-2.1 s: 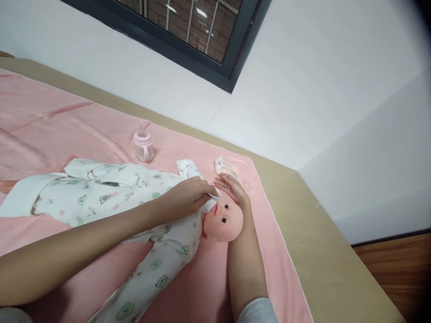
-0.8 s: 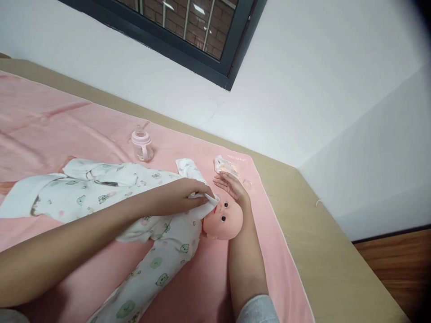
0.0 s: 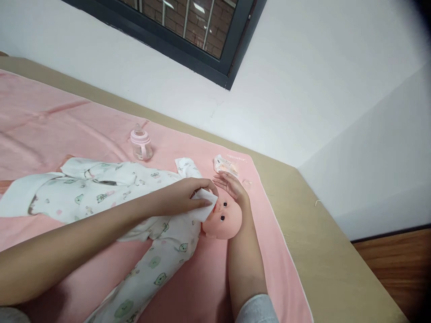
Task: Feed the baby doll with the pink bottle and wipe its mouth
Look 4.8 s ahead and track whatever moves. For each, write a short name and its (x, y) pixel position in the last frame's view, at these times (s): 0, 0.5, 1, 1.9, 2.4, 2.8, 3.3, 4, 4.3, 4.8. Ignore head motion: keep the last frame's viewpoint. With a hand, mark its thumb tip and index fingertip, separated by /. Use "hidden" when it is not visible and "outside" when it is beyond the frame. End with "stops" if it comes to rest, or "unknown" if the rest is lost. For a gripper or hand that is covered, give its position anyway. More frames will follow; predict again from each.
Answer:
white tissue: (205, 204) (203, 214) (204, 214) (203, 203) (206, 203) (208, 204) (210, 210) (206, 195) (195, 171) (195, 174)
left hand: (208, 202)/(215, 198) (201, 208)/(207, 208) (203, 208)/(208, 209) (204, 196)/(211, 192) (207, 196)/(211, 195) (209, 196)/(208, 200) (208, 201)/(212, 204) (208, 188)/(207, 189) (198, 169)/(201, 173) (190, 162)/(196, 167)
right hand: (222, 174)/(220, 173) (222, 174)/(220, 173) (223, 174)/(220, 173) (223, 174)/(220, 173) (222, 174)/(220, 173) (223, 174)/(220, 173) (222, 174)/(220, 173) (222, 174)/(220, 173) (222, 174)/(219, 173) (216, 178)/(206, 176)

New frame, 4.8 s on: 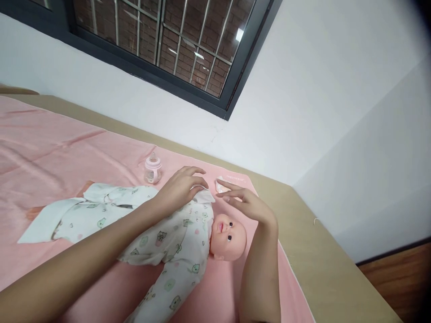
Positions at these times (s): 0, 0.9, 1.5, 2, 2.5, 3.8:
white tissue: (205, 196) (234, 183) (231, 187) stops
pink baby bottle: (153, 170) (153, 170) (153, 170) (153, 168) (154, 169) (204, 183)
clear bottle cap: hidden hidden hidden (253, 202) (252, 202) (231, 172)
left hand: (202, 185)/(207, 189) (152, 144)/(141, 134) (154, 147)/(147, 143) (153, 174)/(156, 159) (152, 174)/(154, 161) (203, 193)/(208, 166)
right hand: (226, 199)/(217, 197) (239, 189)/(237, 181) (246, 192)/(245, 186) (244, 203)/(252, 196) (244, 203)/(253, 197) (220, 183)/(234, 161)

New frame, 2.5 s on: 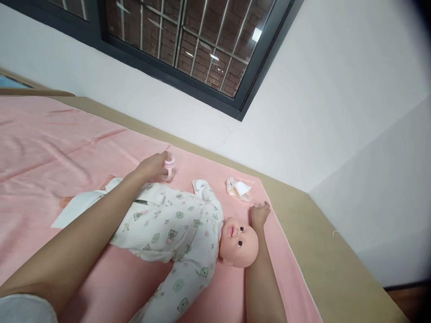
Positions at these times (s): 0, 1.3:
pink baby bottle: (168, 167) (217, 183)
clear bottle cap: (263, 206) (248, 176)
left hand: (166, 172)/(169, 159) (215, 194)/(222, 166)
right hand: (255, 207)/(265, 201) (235, 186)/(249, 163)

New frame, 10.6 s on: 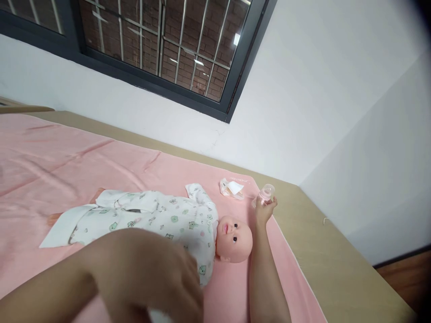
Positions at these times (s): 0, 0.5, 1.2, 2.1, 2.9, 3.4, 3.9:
pink baby bottle: (264, 197) (256, 178) (212, 185) (180, 168) (158, 174) (154, 175) hidden
clear bottle cap: (268, 190) (266, 165) (221, 171) (263, 185) (253, 203) (253, 202) hidden
left hand: outside (214, 206)/(223, 186) (212, 198)/(215, 173) (183, 175)/(183, 156) (156, 181)/(157, 167) (156, 179)/(152, 167) (178, 175)/(176, 153)
right hand: (259, 196)/(275, 196) (255, 180)/(268, 170) (202, 195)/(214, 176) (257, 186)/(269, 180) (247, 202)/(258, 201) (247, 201)/(258, 201) (262, 201)/(262, 196)

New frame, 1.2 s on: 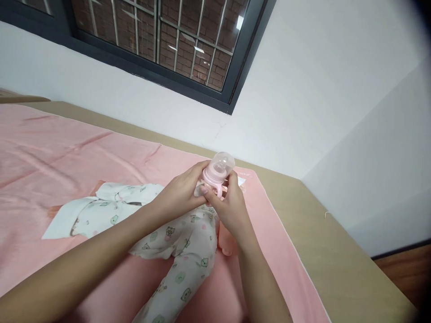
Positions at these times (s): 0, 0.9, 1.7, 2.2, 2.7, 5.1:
pink baby bottle: (213, 178) (181, 161) (158, 167) (154, 167) hidden (156, 170)
clear bottle cap: (224, 163) (266, 179) (254, 197) (255, 196) hidden (252, 197)
baby doll in white pajamas: (166, 235) (166, 235) (166, 235) (166, 235) (166, 235) (178, 243)
left hand: (214, 192)/(217, 165) (183, 168)/(183, 148) (156, 174)/(157, 159) (157, 172)/(152, 160) (178, 167)/(175, 145) (251, 207)/(244, 217)
right hand: (203, 188)/(216, 169) (260, 179)/(272, 173) (248, 196)/(260, 194) (249, 195)/(260, 194) (264, 194)/(264, 189) (218, 208)/(238, 214)

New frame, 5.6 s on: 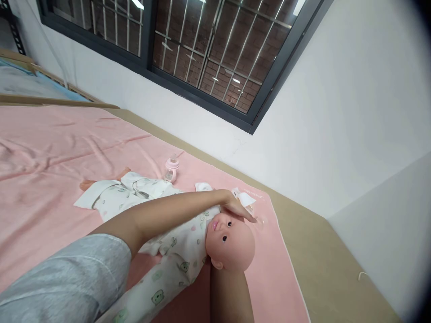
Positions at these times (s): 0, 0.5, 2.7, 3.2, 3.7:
pink baby bottle: (171, 170) (171, 170) (180, 161) (193, 203) (195, 214)
baby doll in white pajamas: (171, 241) (165, 224) hidden (159, 237) (157, 242)
left hand: (258, 228)/(244, 240) (230, 184)/(232, 190) (183, 162)/(187, 148) (180, 207)/(200, 192) (183, 211)/(205, 205)

